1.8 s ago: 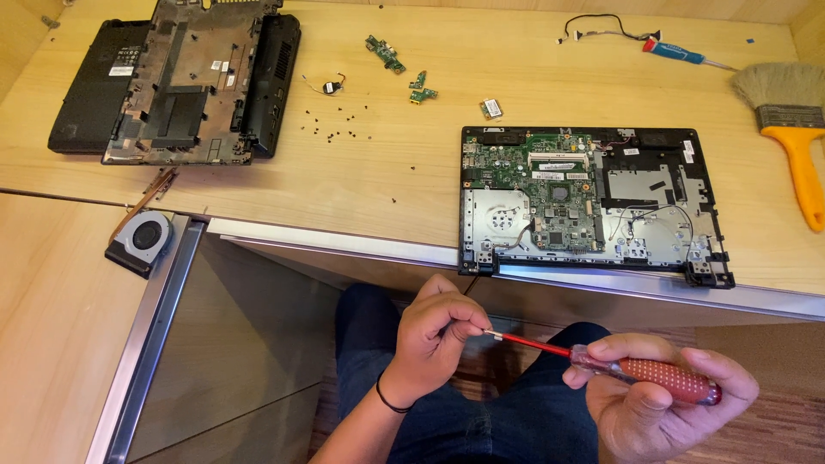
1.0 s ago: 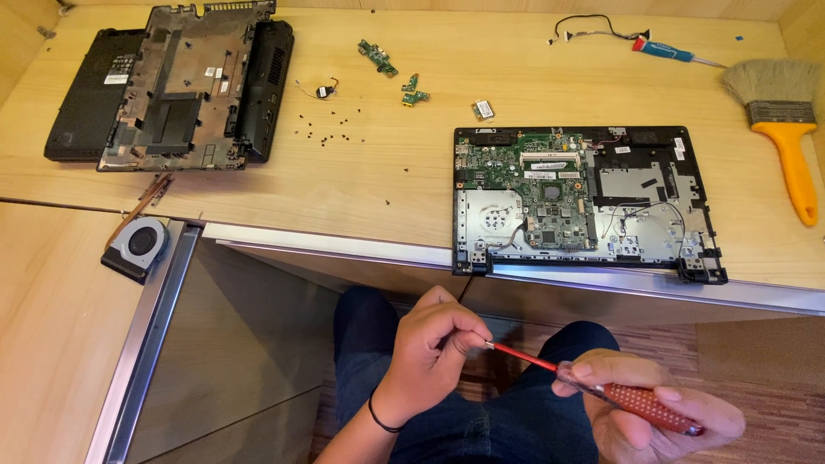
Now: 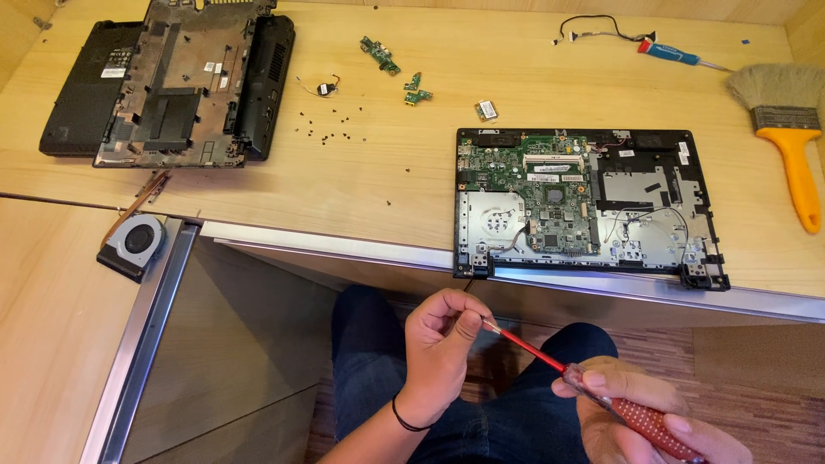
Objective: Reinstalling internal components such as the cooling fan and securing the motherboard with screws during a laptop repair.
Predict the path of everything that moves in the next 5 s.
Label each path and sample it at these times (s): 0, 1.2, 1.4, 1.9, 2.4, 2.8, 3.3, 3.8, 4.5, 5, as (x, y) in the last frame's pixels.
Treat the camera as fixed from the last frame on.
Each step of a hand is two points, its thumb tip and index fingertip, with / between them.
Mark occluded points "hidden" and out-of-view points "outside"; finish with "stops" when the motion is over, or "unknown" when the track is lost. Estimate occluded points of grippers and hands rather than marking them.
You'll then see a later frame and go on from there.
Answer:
red screwdriver: (590, 388) (605, 267) (548, 170) (512, 150) (478, 141) (468, 120) (460, 129) (463, 149) stops
small black screw: (481, 320) (468, 205) (465, 185) (450, 185) hidden hidden hidden hidden hidden hidden
left hand: (479, 313)/(486, 317) (449, 280)/(456, 262) (438, 228)/(446, 216) (431, 226)/(448, 196) (432, 208)/(442, 178) (483, 148)/(468, 135) (479, 148)/(466, 146) (455, 168)/(467, 150) (445, 165)/(463, 156) (442, 170)/(462, 159)
right hand: (683, 418)/(595, 381) (630, 267)/(694, 269) (558, 161)/(601, 142) (515, 135)/(543, 101) (465, 140)/(483, 101) (457, 117)/(448, 98) (482, 138)/(449, 136) (529, 138)/(464, 154) (516, 132)/(455, 143) (482, 141)/(465, 132)

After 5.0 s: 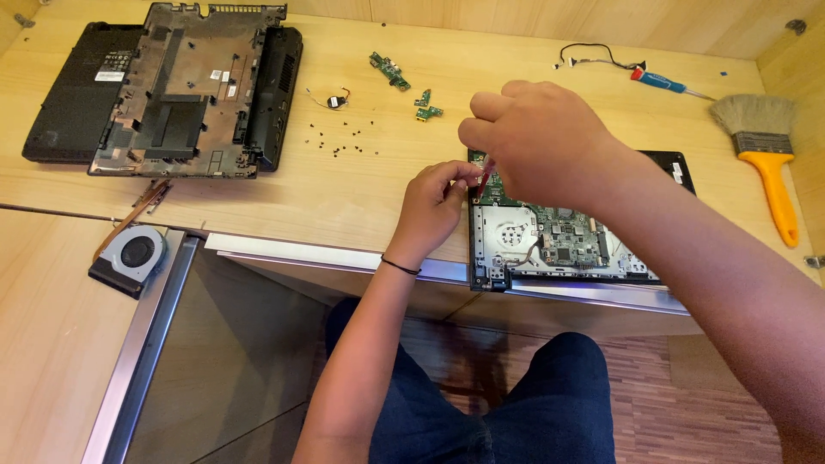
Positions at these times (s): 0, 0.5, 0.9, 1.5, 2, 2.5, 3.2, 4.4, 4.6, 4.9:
red screwdriver: (487, 169) (494, 167) (473, 156) (492, 139) (486, 161) (502, 153) hidden (494, 170) (492, 164) (484, 183)
left hand: (459, 186)/(479, 176) (475, 179)/(488, 157) (488, 164)/(485, 164) (494, 161)/(492, 149) (498, 171)/(496, 161) (505, 181)/(499, 160) (488, 178)/(495, 163) (351, 154)/(360, 155) stops
right hand: (504, 159)/(488, 151) (521, 155)/(490, 147) (499, 153)/(478, 147) (511, 144)/(494, 141) (501, 155)/(518, 158) (512, 155)/(521, 149) (486, 163)/(504, 152) (478, 140)/(528, 147) (509, 158)/(482, 142) (471, 144)/(520, 157)

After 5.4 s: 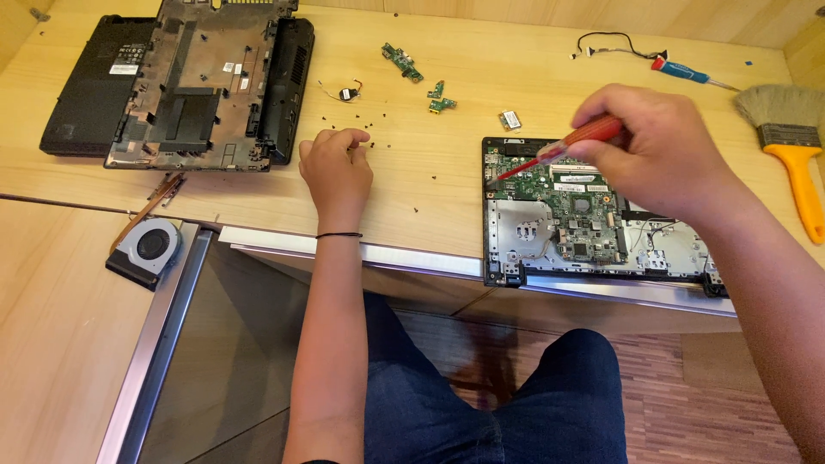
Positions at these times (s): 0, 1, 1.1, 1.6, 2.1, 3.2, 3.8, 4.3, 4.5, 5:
red screwdriver: (557, 150) (753, 349) (746, 350) (747, 364) (739, 361) (636, 372) (636, 383) (637, 357) (637, 351) (627, 178)
small black screw: hidden hidden hidden hidden hidden hidden hidden (544, 308) (543, 300) (538, 164)
left hand: (355, 153)/(369, 141) (363, 145)/(365, 154) (363, 148)/(365, 157) (369, 157)/(379, 157) (373, 155)/(374, 163) (538, 306)/(531, 320) (514, 297)/(528, 315) (542, 294)/(539, 306) (544, 295)/(542, 295) (482, 160)/(490, 158)
right hand: (578, 149)/(581, 128) (787, 368)/(784, 351) (779, 368)/(779, 352) (781, 383)/(781, 367) (772, 376)/(775, 364) (672, 401)/(681, 375) (659, 425)/(671, 402) (671, 388)/(677, 363) (671, 383)/(678, 358) (656, 183)/(668, 175)

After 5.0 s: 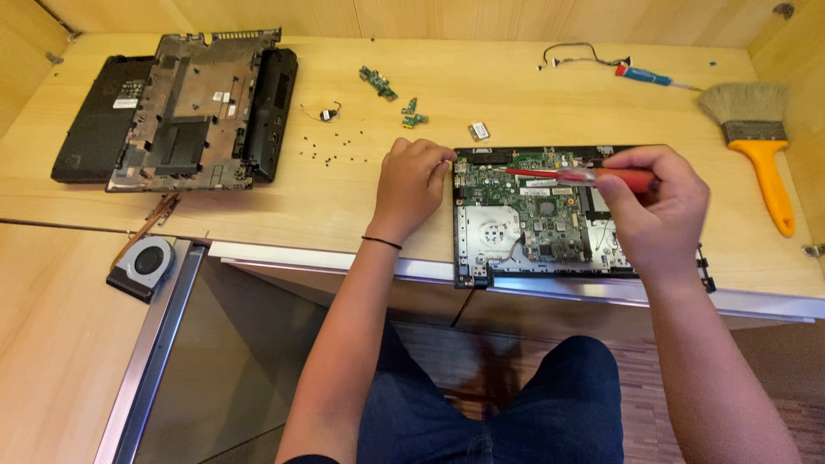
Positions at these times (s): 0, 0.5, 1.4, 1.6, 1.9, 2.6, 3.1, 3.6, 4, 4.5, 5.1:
red screwdriver: (574, 177) (515, 133) (507, 131) (504, 130) (492, 128) (513, 131) (520, 133) (517, 131) (510, 130) (517, 102) (492, 108)
small black screw: (491, 169) (460, 159) (461, 157) (458, 157) (454, 159) (452, 159) (440, 150) (436, 151) (434, 151) (459, 147) (456, 156)
left hand: (444, 168)/(452, 166) (436, 173)/(455, 165) (434, 177)/(456, 161) (434, 177)/(456, 161) (434, 178)/(455, 159) (449, 162)/(448, 160) (435, 151)/(437, 154) (430, 150)/(434, 152) (431, 151)/(435, 153) (441, 163)/(448, 152) (442, 176)/(457, 159)
right hand: (599, 179)/(610, 171) (526, 130)/(526, 121) (514, 129)/(514, 120) (510, 128)/(510, 120) (500, 121)/(501, 113) (524, 122)/(524, 112) (544, 116)/(559, 106) (541, 115)/(560, 103) (528, 117)/(554, 100) (520, 83)/(543, 69) (489, 101)/(501, 78)

